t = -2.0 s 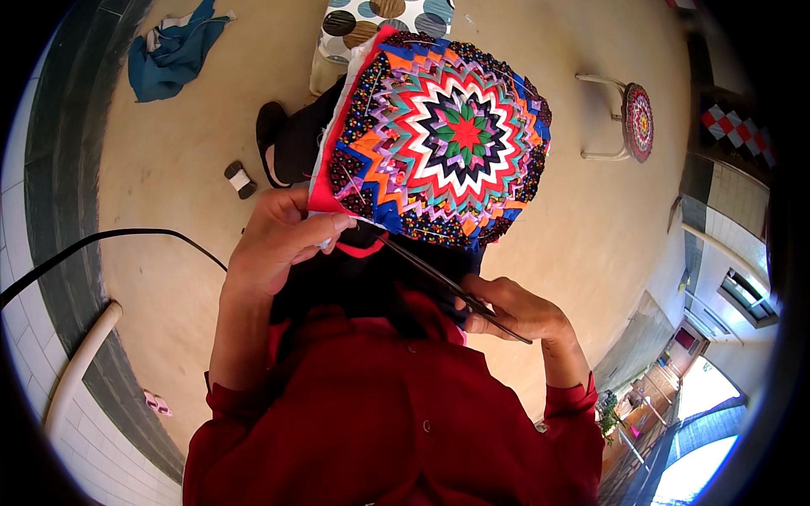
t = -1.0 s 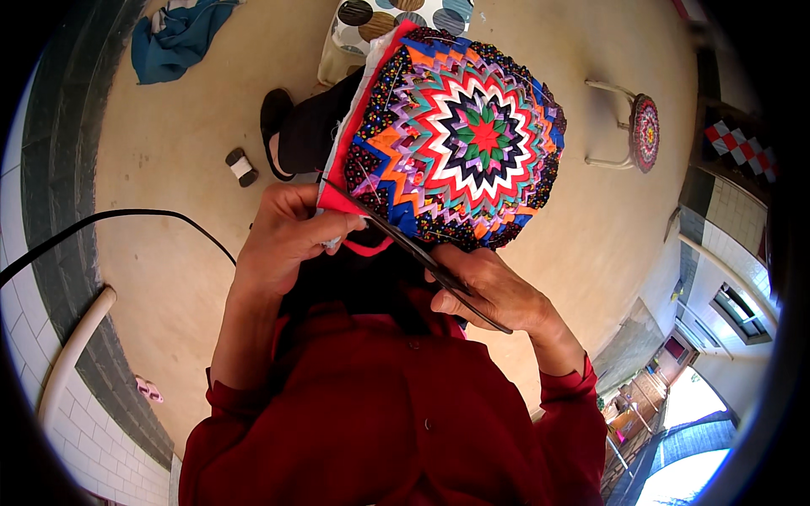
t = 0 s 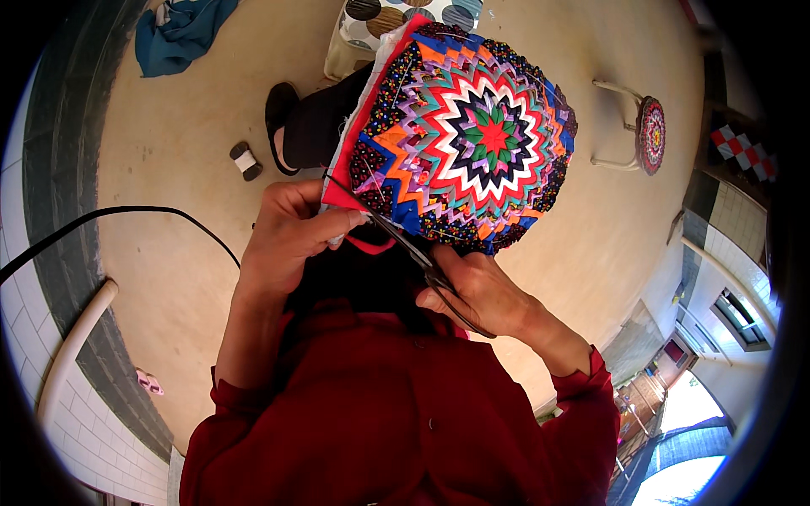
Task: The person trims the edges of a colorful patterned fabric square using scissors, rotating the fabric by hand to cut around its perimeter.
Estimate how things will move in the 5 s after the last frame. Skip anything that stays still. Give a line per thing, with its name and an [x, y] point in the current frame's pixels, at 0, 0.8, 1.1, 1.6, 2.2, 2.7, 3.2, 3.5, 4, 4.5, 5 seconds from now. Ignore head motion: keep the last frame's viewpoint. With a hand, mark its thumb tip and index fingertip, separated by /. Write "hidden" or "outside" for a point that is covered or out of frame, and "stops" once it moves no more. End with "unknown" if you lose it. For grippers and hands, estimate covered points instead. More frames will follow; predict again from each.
colorful star-patterned fabric square: [464, 137] [462, 135] [462, 135] [463, 136] [462, 137] [469, 153] stops
large dark metal scissors: [416, 254] [412, 245] [410, 243] [395, 239] [381, 245] [409, 283] [409, 285] [406, 286] [401, 279] [394, 276] [510, 326]
left hand: [356, 218]/[359, 212] [359, 213]/[364, 206] [358, 209]/[367, 204] [357, 210]/[366, 204] [353, 209]/[350, 216] [364, 241]/[363, 251] [373, 250]/[369, 262] [364, 254]/[375, 257] [369, 252]/[379, 254] [366, 252]/[377, 254] [365, 235]/[355, 235]
right hand: [417, 297]/[436, 270] [407, 294]/[437, 266] [406, 281]/[430, 265] [388, 282]/[411, 267] [374, 279]/[386, 283] [404, 324]/[422, 312] [413, 335]/[420, 317] [399, 333]/[417, 314] [389, 325]/[411, 311] [374, 316]/[399, 309] [490, 358]/[503, 349]

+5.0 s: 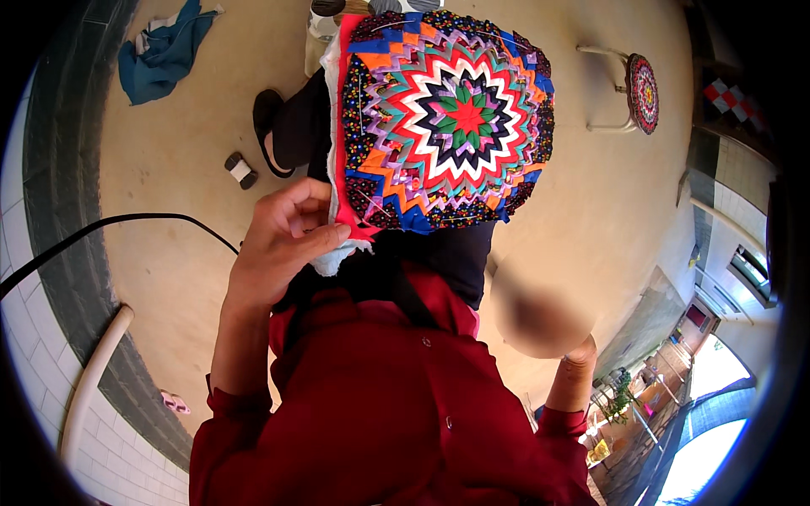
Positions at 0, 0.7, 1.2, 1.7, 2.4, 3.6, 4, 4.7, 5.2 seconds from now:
colorful star-patterned fabric square: [447, 121] [441, 119] [424, 114] [429, 113] [438, 111] stops
large dark metal scissors: [521, 299] [576, 176] [558, 190] [428, 293] [431, 285] [402, 255] [402, 249] [395, 241] [396, 236]
left hand: [352, 216]/[342, 218] [351, 200]/[357, 193] [343, 207]/[354, 193] [341, 208]/[352, 197] [351, 214]/[364, 198] [373, 215]/[381, 212] [373, 221]/[385, 207] [370, 192]/[374, 196] [369, 194]/[375, 198]
right hand: [505, 334]/[517, 324] [526, 170]/[542, 175] [517, 214]/[525, 215] [437, 335]/[441, 323] [435, 331]/[438, 306] [387, 290]/[404, 286] [386, 280]/[407, 279] [383, 276]/[401, 279] [380, 265]/[388, 264]

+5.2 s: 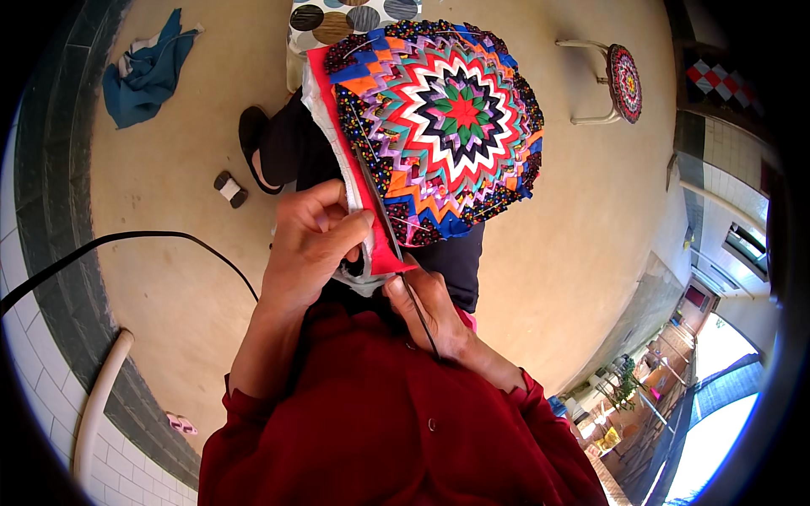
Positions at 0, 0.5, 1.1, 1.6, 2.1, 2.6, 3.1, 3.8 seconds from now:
large dark metal scissors: [396, 250] [393, 251] [382, 243] [384, 251] [375, 251] [374, 244] [376, 242] [438, 300]
left hand: [369, 213]/[375, 216] [370, 215]/[375, 219] [360, 199]/[350, 209] [342, 187]/[328, 202] [345, 198]/[334, 212] [347, 203]/[341, 214] [350, 204]/[335, 219] [337, 183]/[331, 189]
right hand: [383, 280]/[390, 277] [383, 276]/[385, 273] [372, 269]/[381, 272] [378, 284]/[384, 282] [365, 279]/[377, 278] [367, 273]/[384, 286] [368, 275]/[380, 280] [463, 343]/[457, 337]

